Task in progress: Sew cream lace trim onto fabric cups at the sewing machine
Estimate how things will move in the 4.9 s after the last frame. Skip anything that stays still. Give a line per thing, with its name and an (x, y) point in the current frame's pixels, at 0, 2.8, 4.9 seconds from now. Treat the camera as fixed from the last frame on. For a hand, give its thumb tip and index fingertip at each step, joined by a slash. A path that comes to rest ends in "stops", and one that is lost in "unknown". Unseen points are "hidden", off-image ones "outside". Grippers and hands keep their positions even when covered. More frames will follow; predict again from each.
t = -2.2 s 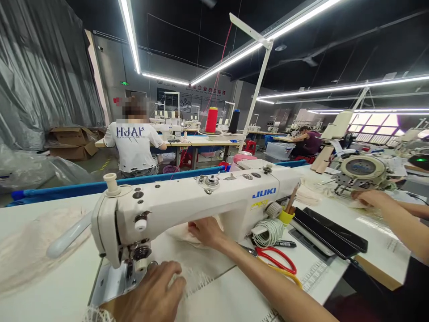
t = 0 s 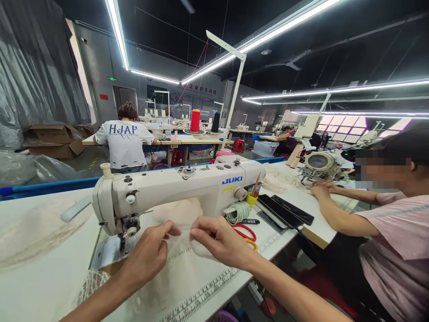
sheer mesh cup piece: (188, 240) outside outside
cream lace cup piece: (176, 271) (152, 269) (161, 260)
left hand: (161, 242)/(179, 233) outside (138, 317)/outside
right hand: (191, 231)/(195, 243) (155, 282)/(157, 276) (164, 282)/(154, 271)

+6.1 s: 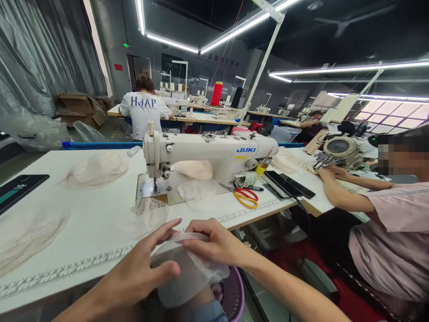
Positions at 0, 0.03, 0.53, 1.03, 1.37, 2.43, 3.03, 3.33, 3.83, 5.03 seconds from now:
cream lace cup piece: (149, 216) (149, 216) (149, 216) (149, 216) (149, 216) (148, 212) (157, 211) (155, 208) (153, 208) (155, 199)
sheer mesh cup piece: (188, 271) (186, 272) (162, 300) (141, 232) (141, 213) (145, 219) (153, 217) (154, 214) (154, 216) (155, 205)
cream lace cup piece: (198, 191) (198, 191) (198, 191) (198, 191) (198, 191) (198, 191) (208, 189) stops
left hand: (174, 255)/(178, 226) (181, 268)/(183, 233) (161, 296)/(167, 303) (129, 228)/(117, 244) (129, 202)/(136, 209) (145, 203)/(146, 202) (152, 199)/(151, 200) (152, 197)/(158, 192) (154, 191)/(158, 192) (154, 188)/(153, 193)
right hand: (184, 243)/(189, 250) (180, 248)/(186, 253) (168, 253)/(178, 259) (158, 226)/(164, 229) (161, 200)/(156, 205) (176, 205)/(168, 213) (199, 192)/(197, 192) (158, 202)/(157, 194) (160, 198)/(163, 198) (164, 195)/(161, 189)

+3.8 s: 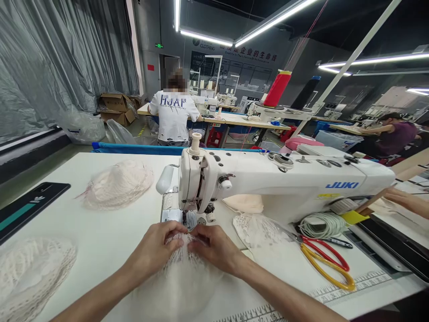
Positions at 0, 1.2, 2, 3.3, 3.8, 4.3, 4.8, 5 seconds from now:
cream lace cup piece: (181, 267) (182, 245) (185, 240) (183, 235) (183, 233) (182, 224) (178, 211) (177, 212)
sheer mesh cup piece: (181, 284) (183, 257) (188, 255) (187, 250) (187, 245) (186, 233) (183, 219) (182, 219)
left hand: (183, 236)/(187, 233) (181, 224)/(180, 232) (176, 239)/(186, 249) (180, 255)/(187, 261) (182, 259)/(192, 255) (191, 251)/(191, 244) (186, 226)/(188, 224) (185, 229)/(189, 224)
right hand: (191, 245)/(194, 246) (195, 237)/(191, 227) (199, 249)/(197, 252) (199, 256)/(195, 260) (199, 257)/(194, 259) (192, 262)/(193, 242) (190, 242)/(188, 218) (191, 242)/(188, 216)

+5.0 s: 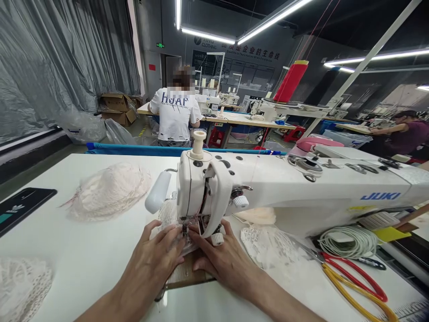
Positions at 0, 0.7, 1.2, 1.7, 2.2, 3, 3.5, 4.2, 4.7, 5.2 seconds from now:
cream lace cup piece: (176, 224) (176, 228) (173, 222) (157, 229) (153, 315) hidden hidden hidden hidden hidden
sheer mesh cup piece: (181, 234) (181, 238) (172, 227) (153, 231) outside hidden hidden hidden hidden hidden
left hand: (184, 247)/(188, 240) (173, 256)/(186, 251) (172, 245)/(182, 242) (169, 262)/(171, 256) (158, 267)/(161, 263) unknown
right hand: (191, 264)/(187, 231) (194, 270)/(193, 249) (195, 266)/(191, 242) (197, 257)/(194, 250) (185, 276)/(180, 274) unknown

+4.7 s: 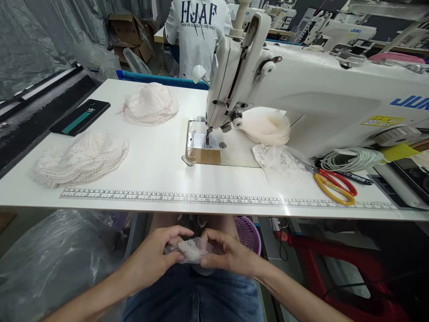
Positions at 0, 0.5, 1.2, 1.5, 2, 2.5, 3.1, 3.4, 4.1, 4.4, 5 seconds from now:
cream lace cup piece: (190, 250) (190, 247) (192, 247) (193, 246) (191, 246) (188, 256) (189, 252) (190, 256) (183, 261) stops
sheer mesh cup piece: (192, 256) (192, 253) (194, 252) (193, 250) (194, 252) (188, 261) (196, 257) (197, 260) (191, 267) (183, 261) (184, 262)
left hand: (183, 255)/(194, 236) (188, 238)/(190, 237) (188, 242)/(185, 245) (189, 238)/(188, 249) (184, 238)/(179, 250) (184, 247)/(181, 258) (183, 242)/(180, 252) (187, 249)/(186, 257) (186, 248)/(182, 256) (179, 241)/(173, 248) (188, 248)/(183, 255)
right hand: (200, 265)/(204, 256) (196, 258)/(204, 252) (197, 256)/(202, 249) (196, 255)/(203, 249) (198, 254)/(201, 253) (202, 259)/(202, 262) (202, 259)/(203, 257) (203, 263)/(203, 262) (212, 268)/(203, 263) (214, 273)/(208, 272) (198, 275)/(202, 265)

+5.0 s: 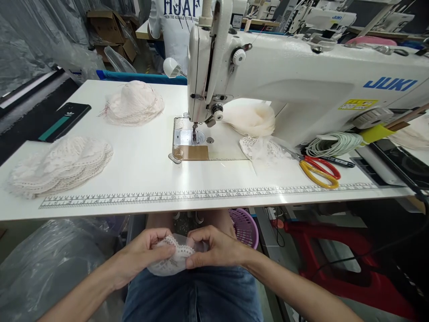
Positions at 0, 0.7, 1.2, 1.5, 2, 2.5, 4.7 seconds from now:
cream lace cup piece: (171, 257) (176, 251) (176, 249) (171, 251) (177, 255) (172, 251) (189, 146)
sheer mesh cup piece: (174, 259) (179, 255) (178, 254) (174, 255) (179, 260) (170, 264) (187, 151)
left hand: (177, 246)/(174, 253) (172, 266)/(170, 256) (170, 244)/(169, 254) (167, 254)/(167, 253) (181, 254)/(176, 258) (187, 233)/(178, 232) (193, 132)/(194, 141)
right hand: (186, 271)/(193, 261) (187, 259)/(195, 257) (184, 251)/(192, 253) (180, 252)/(187, 255) (184, 259)/(190, 260) (190, 223)/(185, 211) (204, 141)/(198, 142)

